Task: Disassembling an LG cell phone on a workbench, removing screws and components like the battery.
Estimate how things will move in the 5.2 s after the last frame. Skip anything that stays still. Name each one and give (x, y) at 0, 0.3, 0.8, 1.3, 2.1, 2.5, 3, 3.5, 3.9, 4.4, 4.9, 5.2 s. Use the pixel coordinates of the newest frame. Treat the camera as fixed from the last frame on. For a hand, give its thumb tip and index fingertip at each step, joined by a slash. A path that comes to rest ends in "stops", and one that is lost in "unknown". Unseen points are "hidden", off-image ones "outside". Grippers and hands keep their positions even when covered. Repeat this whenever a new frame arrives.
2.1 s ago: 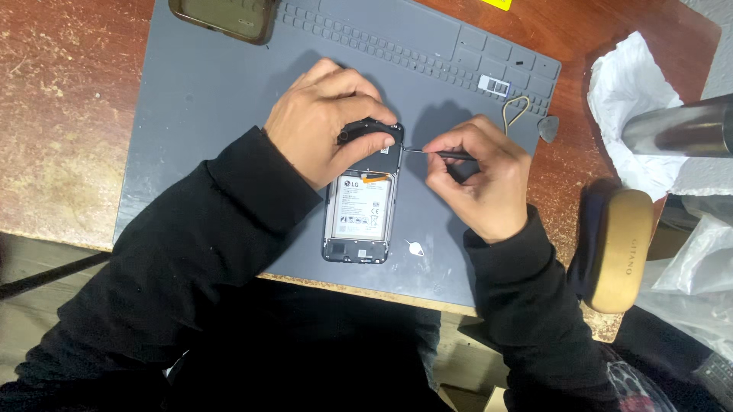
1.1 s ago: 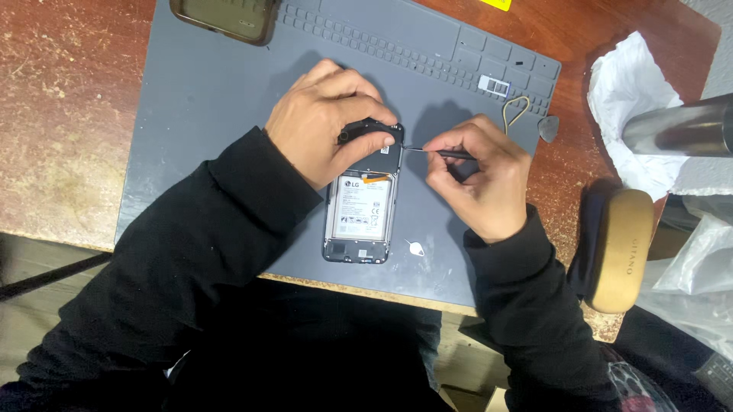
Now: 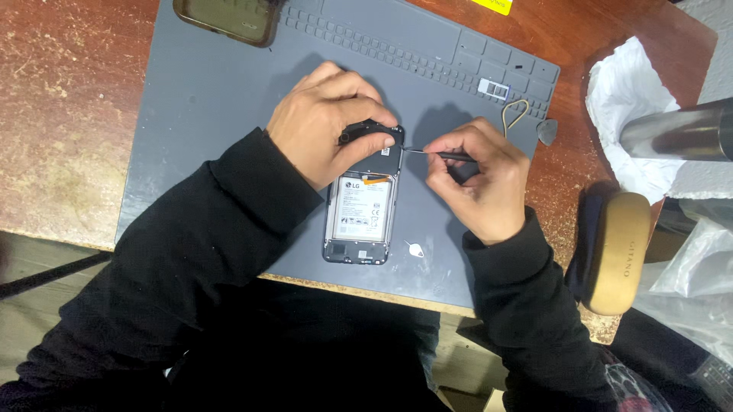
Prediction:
left hand: (395, 138)/(394, 123) (393, 137)/(395, 123) (394, 139)/(393, 123) (394, 138)/(394, 122) (401, 143)/(404, 122) (409, 147)/(409, 138) (407, 138)/(412, 136) (407, 138)/(411, 136) (405, 135)/(408, 134) (414, 121)/(416, 125) (410, 110)/(412, 119) (409, 112)/(410, 118)

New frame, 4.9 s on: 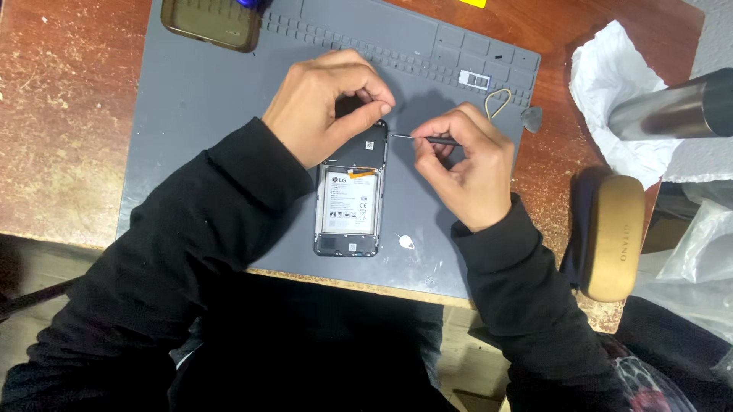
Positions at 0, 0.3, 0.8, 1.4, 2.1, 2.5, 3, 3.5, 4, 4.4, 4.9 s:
small black screwdriver: (432, 140) (428, 142) (427, 144) (426, 143) (426, 142) (425, 143) (424, 143) (423, 144) (424, 143) (427, 144) (448, 137)
left hand: (387, 103)/(389, 111) (386, 104)/(387, 111) (388, 106)/(388, 113) (381, 116)/(387, 119) (381, 131)/(384, 127) (379, 133)/(387, 127) (381, 132)/(393, 132) (378, 129)/(391, 129) (373, 130)/(380, 130) (376, 140)/(382, 124) (390, 140)/(384, 136)
right hand: (424, 136)/(417, 141) (420, 140)/(413, 143) (417, 141)/(411, 143) (418, 140)/(411, 143) (418, 139)/(411, 142) (417, 139)/(410, 142) (414, 140)/(407, 142) (415, 140)/(409, 142) (417, 139)/(411, 146) (421, 141)/(415, 148) (437, 137)/(433, 142)

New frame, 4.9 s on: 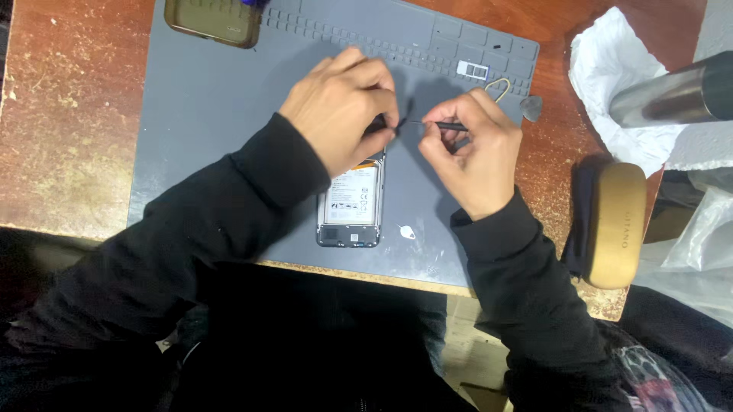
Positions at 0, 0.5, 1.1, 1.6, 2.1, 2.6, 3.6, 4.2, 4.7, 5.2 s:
small black screwdriver: (447, 126) (439, 120) hidden hidden (419, 213) stops
left hand: (389, 129)/(384, 126) (395, 114)/(384, 122) (393, 128)/(389, 155) (390, 133)/(399, 141) (358, 105)/(361, 110) (351, 108)/(349, 111) (354, 114)/(349, 120) (355, 115)/(350, 121) (355, 119)/(349, 125) (359, 120)/(354, 126)
right hand: (436, 125)/(431, 129) (434, 124)/(426, 122) (396, 138)/(405, 141) (392, 134)/(396, 133) (399, 125)/(401, 129) (388, 124)/(395, 128) (395, 128)/(401, 131) (392, 125)/(396, 128) (389, 123)/(391, 128) (393, 221)/(402, 193)

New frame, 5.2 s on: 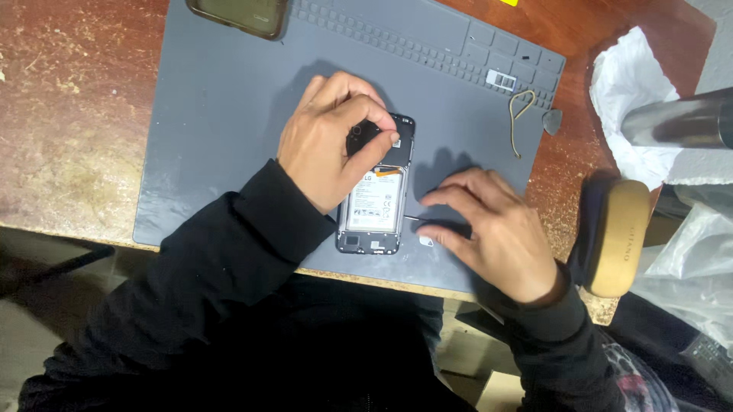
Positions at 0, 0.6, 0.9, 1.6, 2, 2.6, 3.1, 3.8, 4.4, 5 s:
small black screwdriver: (438, 223) (448, 160) (451, 152) (440, 137) (432, 134) (432, 126) (429, 121) hidden hidden (446, 132)
left hand: (392, 130)/(386, 135) (406, 148)/(406, 125) (402, 147)/(403, 128) (400, 145)/(399, 129) (398, 146)/(398, 127) (397, 146)/(398, 139) (395, 145)/(397, 139) (395, 148)/(392, 136) stops
right hand: (417, 233)/(426, 204) (450, 164)/(458, 159) (429, 157)/(431, 137) (424, 140)/(430, 139) (422, 139)/(425, 142) (419, 140)/(424, 143) (419, 141)/(421, 143) (415, 136)/(419, 136) (415, 138)/(427, 139) (458, 142)/(454, 115)

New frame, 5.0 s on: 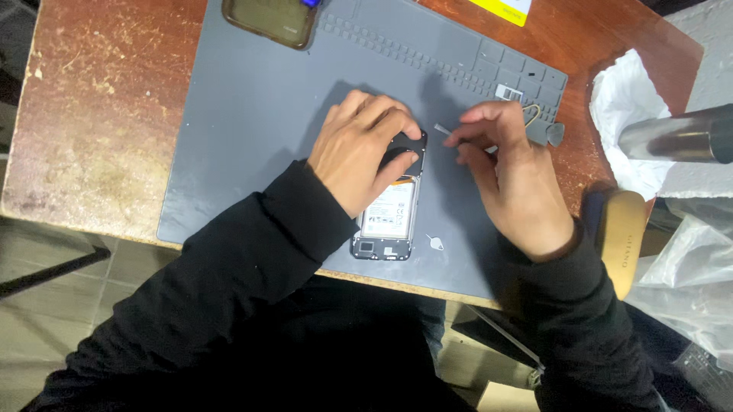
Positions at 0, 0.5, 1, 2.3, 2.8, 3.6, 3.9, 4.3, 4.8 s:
small black screwdriver: (462, 141) (462, 155) (455, 150) (453, 148) (452, 149) (438, 152) (442, 150) (450, 147) (442, 149)
left hand: (413, 157)/(410, 139) (415, 154)/(411, 139) (415, 153)/(411, 139) (415, 154)/(412, 138) (415, 154)/(412, 139) (413, 141)/(406, 140) (405, 127)/(405, 134) (402, 120)/(400, 129) (401, 121)/(396, 130)
right hand: (474, 150)/(473, 125) (457, 148)/(445, 147) (454, 144)/(442, 148) (455, 141)/(444, 144) (457, 144)/(444, 144) (461, 150)/(456, 166) (446, 153)/(459, 158) (456, 155)/(455, 150) (463, 149)/(446, 145)

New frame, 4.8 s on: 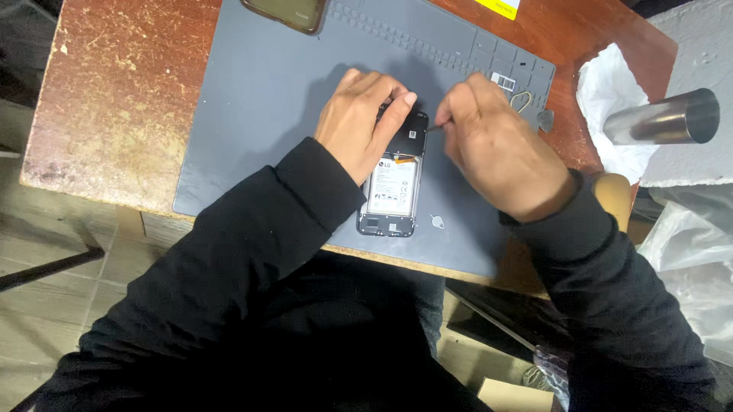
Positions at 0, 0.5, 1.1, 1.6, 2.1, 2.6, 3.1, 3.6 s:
opened LG phone: (393, 172) (393, 172) (393, 172) (393, 172) (393, 172) (396, 174) (413, 152) (421, 155)
small black screwdriver: (443, 126) (444, 124) (447, 123) (458, 125) (470, 127) (449, 203) (468, 170) (477, 179)
left hand: (406, 97)/(400, 109) (407, 97)/(401, 109) (406, 97)/(398, 110) (405, 98)/(398, 111) (391, 91)/(398, 95) (385, 210)/(375, 168) (415, 176)/(401, 140) (372, 198)/(371, 162)
right hand: (462, 126)/(447, 121) (451, 128)/(460, 125) (440, 133)/(458, 120) (437, 131)/(462, 130) (471, 129)/(470, 141) (456, 206)/(435, 204) (473, 173)/(445, 170) (479, 180)/(475, 172)

